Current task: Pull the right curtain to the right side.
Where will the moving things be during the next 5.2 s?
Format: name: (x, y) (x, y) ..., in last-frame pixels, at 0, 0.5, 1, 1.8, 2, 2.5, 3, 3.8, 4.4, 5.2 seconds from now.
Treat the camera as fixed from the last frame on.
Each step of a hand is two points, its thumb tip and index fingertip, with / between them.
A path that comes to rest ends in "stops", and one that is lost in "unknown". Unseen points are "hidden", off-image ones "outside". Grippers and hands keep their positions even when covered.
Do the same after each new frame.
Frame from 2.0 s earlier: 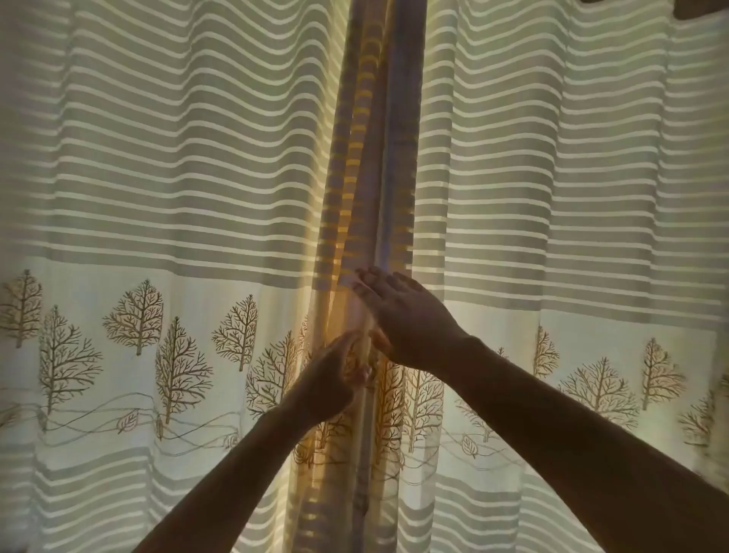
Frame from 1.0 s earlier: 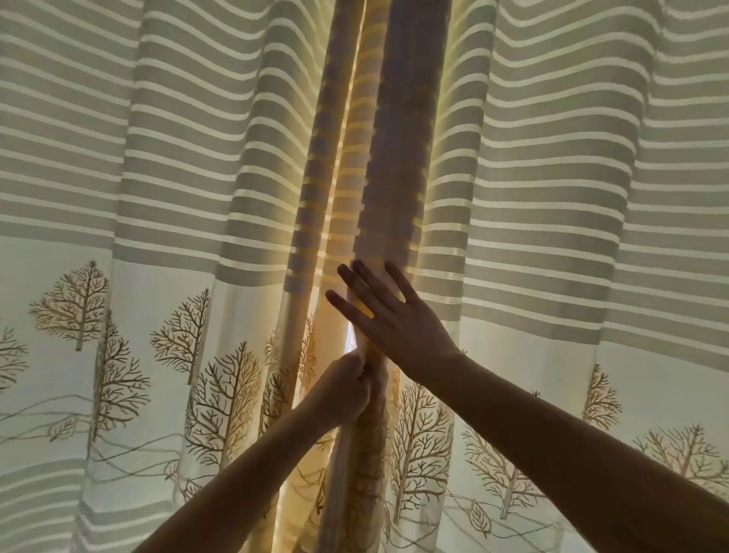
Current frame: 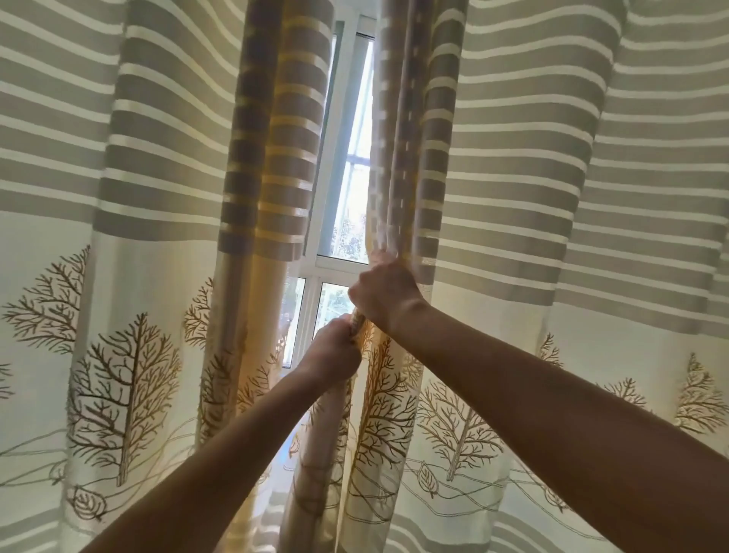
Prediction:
striped curtain with tree pattern: (535, 274) (659, 306) outside outside outside outside outside outside outside outside
left hand: (349, 340)/(365, 343) (429, 342)/(442, 350) (499, 358)/(516, 364) (578, 355)/(587, 361) (606, 359)/(613, 365) (684, 371)/(702, 376) outside outside outside outside
right hand: (366, 292)/(375, 294) (445, 291)/(446, 290) (516, 302)/(510, 299) (590, 298)/(575, 295) (616, 303)/(600, 301) (694, 312)/(672, 311) outside outside outside outside

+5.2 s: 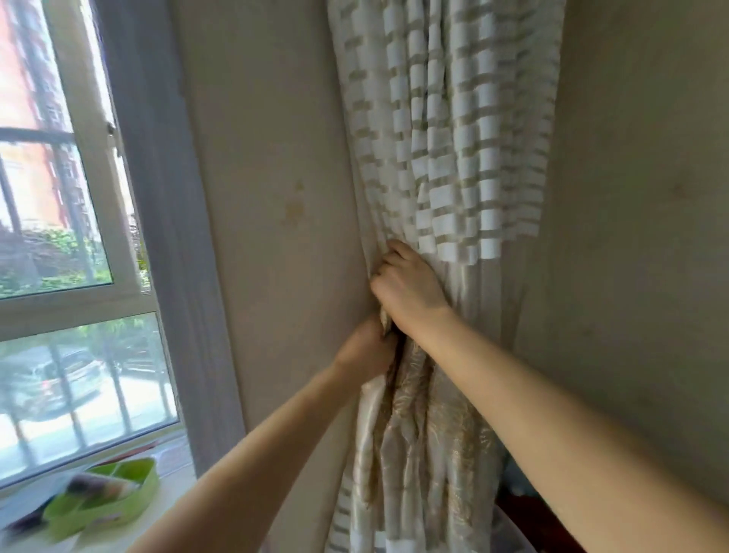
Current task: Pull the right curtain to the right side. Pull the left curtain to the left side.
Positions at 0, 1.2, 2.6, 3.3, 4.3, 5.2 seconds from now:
striped curtain with tree pattern: (439, 257) (77, 537) hidden hidden hidden hidden
right hand: (386, 278)/(380, 280) outside unknown

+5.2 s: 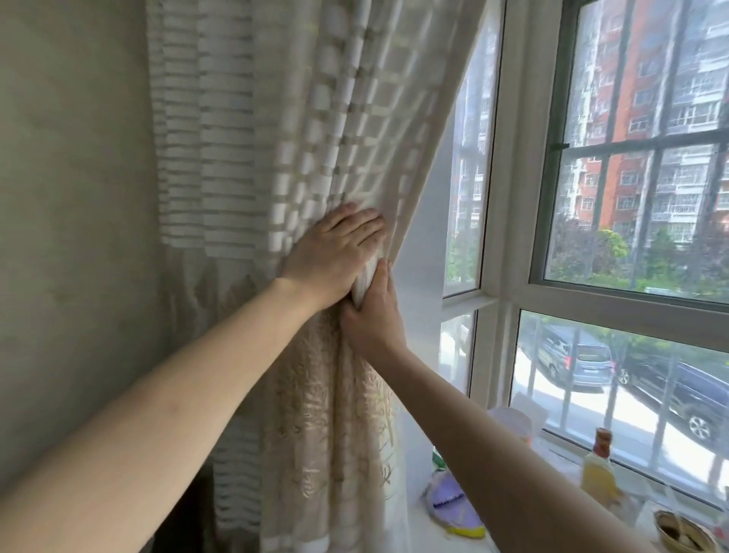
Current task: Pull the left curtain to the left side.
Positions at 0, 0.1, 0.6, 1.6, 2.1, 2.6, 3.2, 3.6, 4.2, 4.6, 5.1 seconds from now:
striped curtain with tree pattern: (296, 257) (283, 254) (230, 240) (221, 240) (198, 232) (179, 228) (166, 229) (175, 240) (167, 244) (157, 249) (178, 269)
left hand: (368, 247)/(382, 224) (352, 244)/(367, 221) (299, 235)/(325, 219) (264, 231)/(285, 218) (240, 231)/(263, 218) (221, 232)/(241, 217) (192, 232)/(210, 217) (216, 243)/(222, 225) (216, 252)/(239, 243) (235, 268)/(266, 250) (304, 292)/(331, 254)
right hand: (345, 299)/(385, 257) (330, 296)/(370, 254) (285, 284)/(323, 244) (253, 266)/(284, 240) (233, 260)/(263, 237) (217, 259)/(236, 238) (188, 256)/(214, 238) (197, 264)/(226, 244) (218, 280)/(247, 256) (235, 289)/(265, 255) (312, 314)/(343, 263)

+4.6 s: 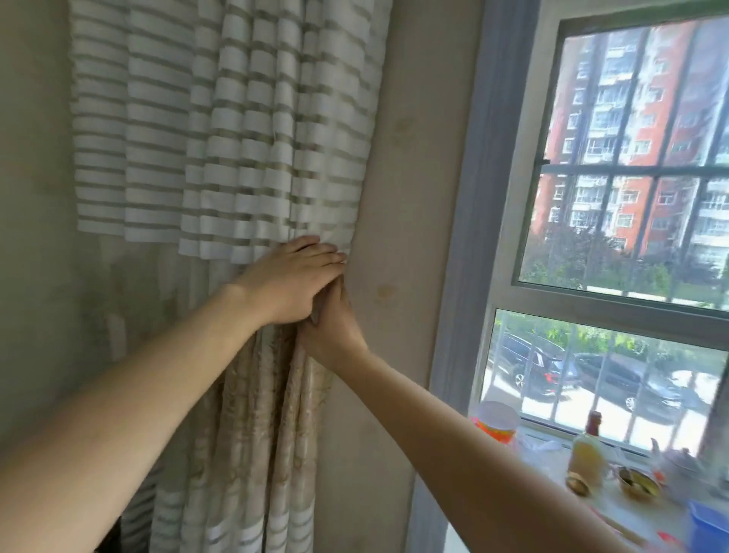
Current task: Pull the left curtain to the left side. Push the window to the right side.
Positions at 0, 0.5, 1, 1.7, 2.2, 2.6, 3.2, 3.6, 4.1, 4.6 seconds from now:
striped curtain with tree pattern: (222, 257) (304, 294) (304, 294) hidden hidden hidden hidden hidden hidden hidden
left hand: (309, 281)/(348, 256) (502, 324)/(543, 273) outside outside outside outside outside outside outside outside
right hand: (299, 311)/(336, 262) (507, 351)/(539, 284) outside outside outside outside outside outside outside outside

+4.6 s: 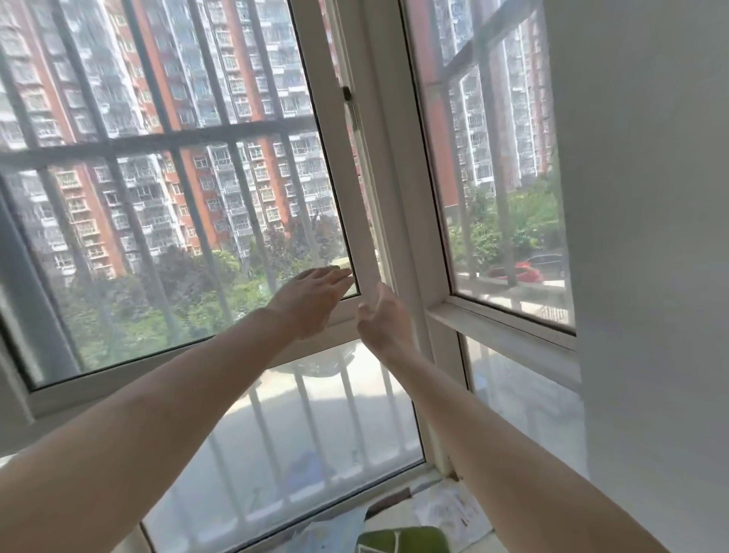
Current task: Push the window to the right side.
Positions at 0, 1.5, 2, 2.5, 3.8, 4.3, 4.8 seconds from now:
white-framed sliding window pane: (165, 148) (165, 148) (177, 171) (159, 181) (71, 251) (2, 267) outside
left hand: (331, 300)/(356, 268) (343, 253)/(365, 237) (314, 257)/(337, 244) (298, 259)/(324, 247) unknown
right hand: (365, 302)/(381, 279) (341, 271)/(360, 270) (315, 279)/(334, 275) (299, 284)/(318, 280) (212, 307)/(236, 302) (163, 320)/(191, 314) (133, 328)/(163, 322)

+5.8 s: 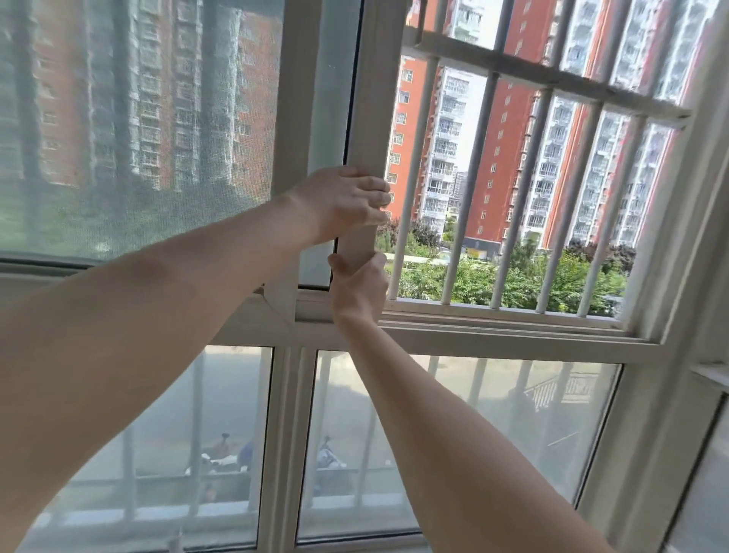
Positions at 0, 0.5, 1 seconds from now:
white-framed sliding window pane: (188, 114) (157, 111) (108, 3)
left hand: (353, 209)/(390, 213) (326, 212)/(357, 213) (342, 216)/(375, 190)
right hand: (337, 252)/(361, 256) (311, 250)/(336, 254) (353, 242)/(365, 240)

